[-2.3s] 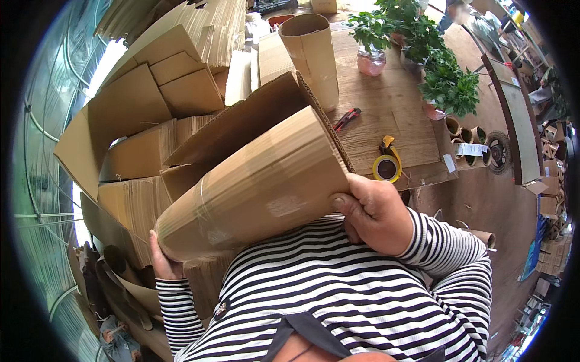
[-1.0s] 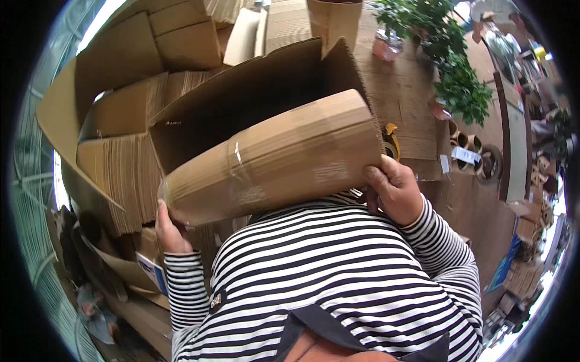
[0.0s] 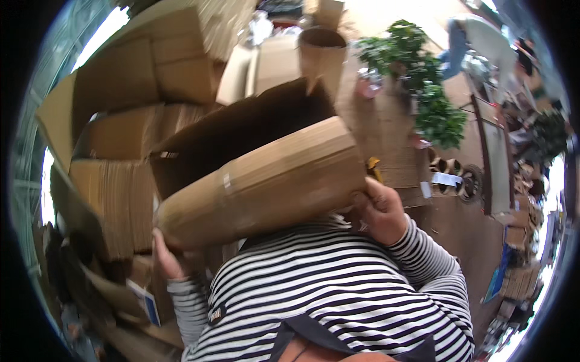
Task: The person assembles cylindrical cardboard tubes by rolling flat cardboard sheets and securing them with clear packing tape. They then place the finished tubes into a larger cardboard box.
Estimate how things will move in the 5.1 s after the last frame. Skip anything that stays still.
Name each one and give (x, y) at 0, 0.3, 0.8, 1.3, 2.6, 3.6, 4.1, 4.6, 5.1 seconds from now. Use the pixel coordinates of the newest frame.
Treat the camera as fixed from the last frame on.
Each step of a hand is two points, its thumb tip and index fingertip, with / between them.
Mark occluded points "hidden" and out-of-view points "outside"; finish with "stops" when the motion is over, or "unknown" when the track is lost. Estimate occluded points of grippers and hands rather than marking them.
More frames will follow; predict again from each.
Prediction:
taped cardboard tube: (261, 186) (329, 93) (449, 95) (405, 113) stops
taped cardboard tube: (322, 56) (322, 56) (322, 56) (322, 56) (322, 56) (322, 56) (322, 56) (322, 56) (323, 79)
large open cardboard box: (236, 131) (236, 131) (260, 157) (244, 135) (222, 97) (254, 71) (247, 66) stops
left hand: (151, 231)/(164, 219) (167, 209)/(157, 195) (256, 228)/(263, 208) (219, 199)/(228, 190) (188, 84)/(187, 83) (267, 54)/(263, 36) (359, 103)/(365, 81) (332, 87)/(334, 69) (335, 72)/(328, 60)
right hand: (354, 198)/(343, 191) (466, 176)/(467, 145) (501, 42)/(500, 41) (420, 108)/(422, 107) (414, 163)/(422, 149) (423, 215)/(428, 207) (421, 219)/(423, 212) (415, 195)/(417, 187) (411, 123)/(411, 116)

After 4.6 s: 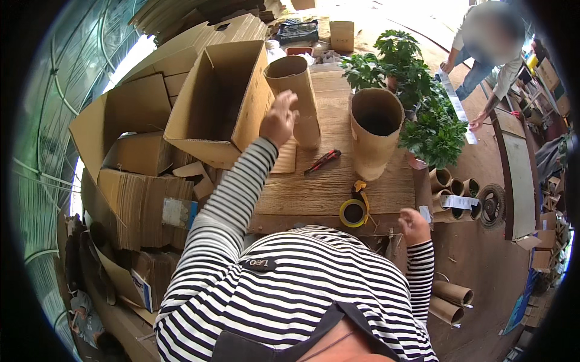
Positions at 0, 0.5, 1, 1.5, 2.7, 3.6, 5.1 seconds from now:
taped cardboard tube: (374, 134) (373, 131) (357, 115) (353, 115) stops
taped cardboard tube: (295, 98) (297, 105) (314, 105) (309, 103) (314, 94) stops
large open cardboard box: (220, 101) (220, 101) (220, 101) (220, 101) (220, 101) (220, 101) (228, 119)
red and black utility knife: (323, 161) (323, 161) (323, 161) (323, 161) (322, 171) (318, 162) (335, 185)
yellow tape dispenser: (354, 209) (354, 209) (354, 209) (354, 209) (372, 211) (381, 201) (381, 201)
left hand: (294, 112)/(294, 96) (307, 98)/(303, 86) (315, 97)/(325, 91) (326, 97)/(328, 89) (313, 181)/(310, 175) (301, 171)/(301, 164) (200, 166)/(193, 165)
right hand: (401, 221)/(403, 211) (377, 139)/(377, 132) (358, 114)/(366, 114) (359, 122)/(361, 116) (380, 211)/(384, 202) (338, 164)/(338, 157) (402, 105)/(405, 91)

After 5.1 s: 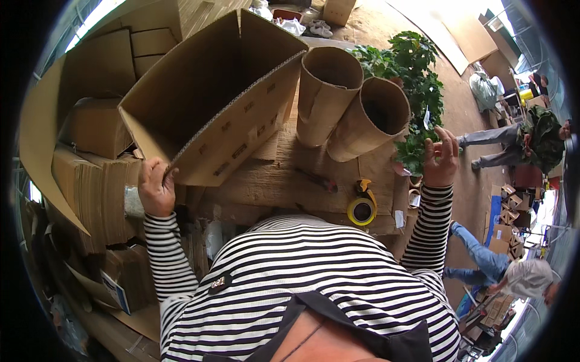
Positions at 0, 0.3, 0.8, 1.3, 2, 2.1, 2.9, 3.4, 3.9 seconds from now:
taped cardboard tube: (368, 119) (368, 119) (368, 119) (368, 119) (368, 119) (368, 119) (391, 116) (276, 169) (239, 201)
red-handled scissors: hidden hidden (546, 177) (546, 177) (491, 200) (473, 204) hidden hidden hidden
left hand: (177, 168)/(166, 165) (155, 156)/(149, 147) (167, 139)/(144, 123) (170, 10)/(161, 1) outside (315, 76)/(317, 49) (393, 139)/(395, 135) (201, 272)/(199, 226) (207, 260)/(180, 250)
right hand: (428, 140)/(436, 127) (431, 149)/(437, 138) (479, 180)/(480, 178) (502, 190)/(509, 187) (479, 202)/(478, 192) (439, 207)/(437, 194) (350, 177)/(345, 166) (342, 144)/(334, 132) (305, 163)/(307, 165)

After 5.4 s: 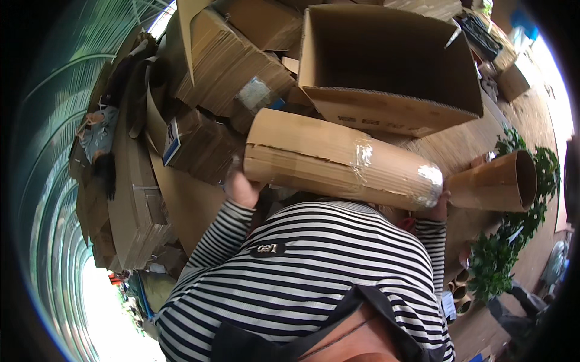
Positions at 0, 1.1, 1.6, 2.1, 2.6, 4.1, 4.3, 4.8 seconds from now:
taped cardboard tube: (343, 163) (394, 141) (388, 139) (393, 134) (394, 131) (384, 134) (384, 136) (358, 166)
left hand: (236, 155)/(248, 146) (287, 116)/(281, 104) (307, 118)/(299, 106) (294, 106)/(291, 98) (289, 106)/(287, 97) (307, 111)/(307, 102) (313, 105)/(313, 98) (293, 114)/(298, 112)
right hand: (447, 190)/(429, 175) (476, 144)/(465, 132) (485, 151)/(472, 145) (476, 141)/(461, 130) (470, 130)/(456, 114) (476, 146)/(474, 139) (486, 150)/(486, 142) (429, 177)/(416, 168)

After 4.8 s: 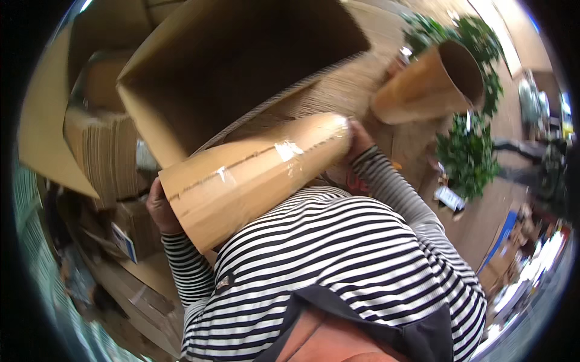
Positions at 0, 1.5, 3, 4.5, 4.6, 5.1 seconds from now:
taped cardboard tube: (258, 176) (325, 187) (328, 192) (338, 178) (337, 180) (337, 162)
red-handled scissors: (357, 184) (387, 223) (377, 228) (392, 210) (390, 204) (410, 197)
left hand: (173, 173)/(177, 165) (301, 158)/(313, 141) (320, 166)/(333, 150) (338, 148)/(343, 134) (341, 147)/(349, 136) (335, 125)/(343, 118)
right hand: (348, 119)/(329, 118) (370, 233)/(401, 202) (385, 221)/(391, 217) (391, 206)/(403, 202) (393, 198)/(405, 193) (411, 194)/(418, 183)

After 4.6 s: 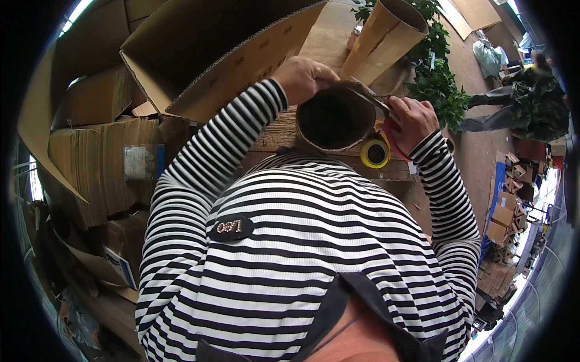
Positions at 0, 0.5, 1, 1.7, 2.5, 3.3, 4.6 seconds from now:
taped cardboard tube: (333, 118) (329, 105) (334, 106) (339, 114) (340, 103) (342, 104) (349, 112)
red-handled scissors: (388, 118) (401, 111) (402, 120) (388, 106) (388, 96) (395, 97) (387, 90)
left hand: (330, 84)/(333, 77) (319, 71)/(324, 66) (329, 73)/(333, 67) (328, 85)/(333, 80) (329, 72)/(330, 65) (332, 72)/(331, 65) (329, 87)/(332, 77)
right hand: (388, 118)/(396, 109) (402, 113)/(403, 103) (405, 127)/(406, 116) (394, 115)/(394, 97) (392, 103)/(393, 91) (399, 101)/(397, 90) (396, 96)/(388, 77)

